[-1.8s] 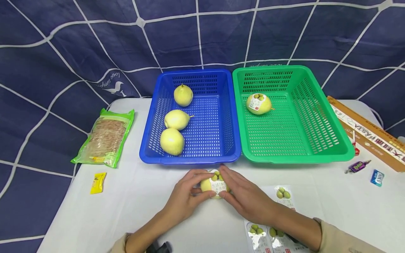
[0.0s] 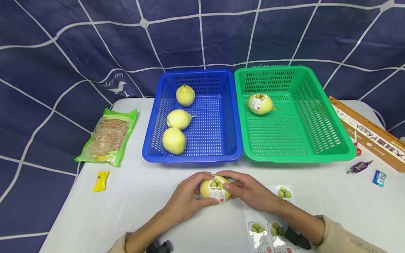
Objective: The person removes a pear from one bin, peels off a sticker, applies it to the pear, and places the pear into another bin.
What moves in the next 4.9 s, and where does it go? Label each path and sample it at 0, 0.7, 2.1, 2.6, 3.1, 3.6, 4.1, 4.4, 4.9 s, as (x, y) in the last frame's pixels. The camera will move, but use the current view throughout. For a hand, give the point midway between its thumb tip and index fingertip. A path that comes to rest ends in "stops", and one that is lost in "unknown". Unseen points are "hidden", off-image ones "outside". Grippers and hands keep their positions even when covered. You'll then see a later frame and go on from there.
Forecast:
yellow pear with label: (215, 189) (216, 188) (275, 132) (288, 127) (292, 124) (291, 129) (288, 126) (286, 115) (285, 117)
left hand: (214, 193) (214, 193) (283, 132) (302, 128) (306, 121) (303, 120) (308, 111) (306, 103) (246, 108)
right hand: (219, 182) (310, 154) (323, 151) stops

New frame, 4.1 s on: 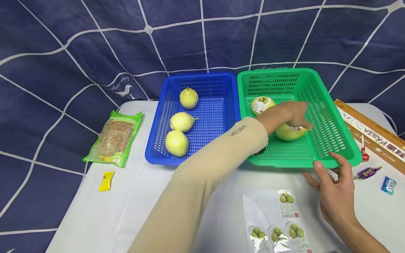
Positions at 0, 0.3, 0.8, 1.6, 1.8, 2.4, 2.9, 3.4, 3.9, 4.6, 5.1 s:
yellow pear with label: (291, 129) (288, 118) (285, 120) stops
large yellow pear: (177, 143) (177, 143) (177, 143) (177, 143) (177, 143) (177, 143) (177, 143) (177, 143) (175, 144) (178, 142) (176, 131)
left hand: (311, 114) (308, 106) (246, 111) (170, 158) (162, 158) (162, 162) stops
right hand: (326, 157) (326, 158) (327, 158) (326, 158) (325, 158) (305, 169) (201, 140) (162, 140) (167, 147) (169, 143) (168, 132)

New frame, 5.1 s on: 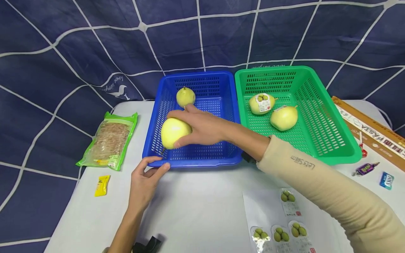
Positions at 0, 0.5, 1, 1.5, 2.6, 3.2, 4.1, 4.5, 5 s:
large yellow pear: (177, 133) (214, 151) (233, 194) (232, 200) (232, 202) (231, 201) stops
white pear-picture sticker: (290, 203) (290, 203) (290, 203) (290, 203) (290, 203) (290, 203) (290, 203) (296, 208) (268, 205)
left hand: (161, 164) (161, 164) (161, 164) (162, 164) (220, 202) (219, 201) (218, 200) stops
right hand: (166, 133) (205, 151) (225, 197) (225, 203) (231, 202) (280, 195) (285, 200) (291, 201) (267, 198)

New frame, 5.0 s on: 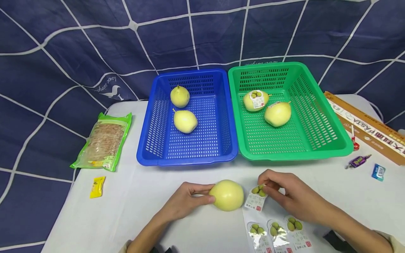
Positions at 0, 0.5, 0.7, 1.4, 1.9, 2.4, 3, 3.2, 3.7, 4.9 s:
white pear-picture sticker: (256, 198) (229, 196) (230, 196) (229, 194) (227, 192) (224, 189) (228, 194) stops
left hand: (214, 195) (214, 194) (214, 194) (214, 194) (213, 192) (222, 193) (226, 201) (225, 202) (225, 201) (225, 197)
right hand: (261, 194) (225, 190) (222, 190) (225, 198) (226, 195) (226, 192) (228, 190) (229, 187) (228, 186) (227, 184)

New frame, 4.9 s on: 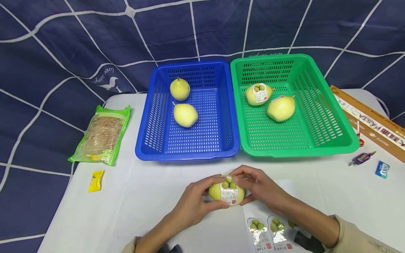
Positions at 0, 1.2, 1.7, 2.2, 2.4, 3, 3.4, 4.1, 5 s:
large yellow pear: (227, 191) (226, 186) (227, 190) (227, 191) (227, 190) (226, 190) (226, 189) (283, 125) (294, 125)
white pear-picture sticker: (229, 191) (228, 184) (228, 189) (228, 190) (228, 189) (226, 189) (228, 187) (291, 123) (303, 123)
left hand: (226, 195) (225, 188) (226, 191) (225, 193) (225, 192) (224, 191) (227, 189) (290, 121) (301, 121)
right hand: (228, 181) (227, 183) (229, 182) (238, 179) (261, 169) (330, 143) (329, 143) (328, 144) (326, 145)

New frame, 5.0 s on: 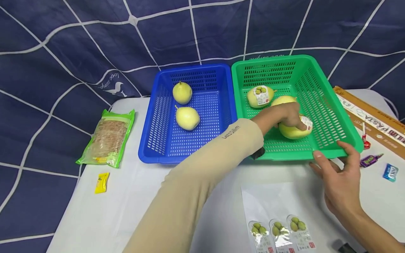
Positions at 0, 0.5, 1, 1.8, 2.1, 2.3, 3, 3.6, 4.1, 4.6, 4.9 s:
right hand: (328, 147) (329, 148) (328, 148) (329, 148) (329, 148) (330, 149) (331, 149) (316, 161) (233, 124) (176, 111) (173, 119)

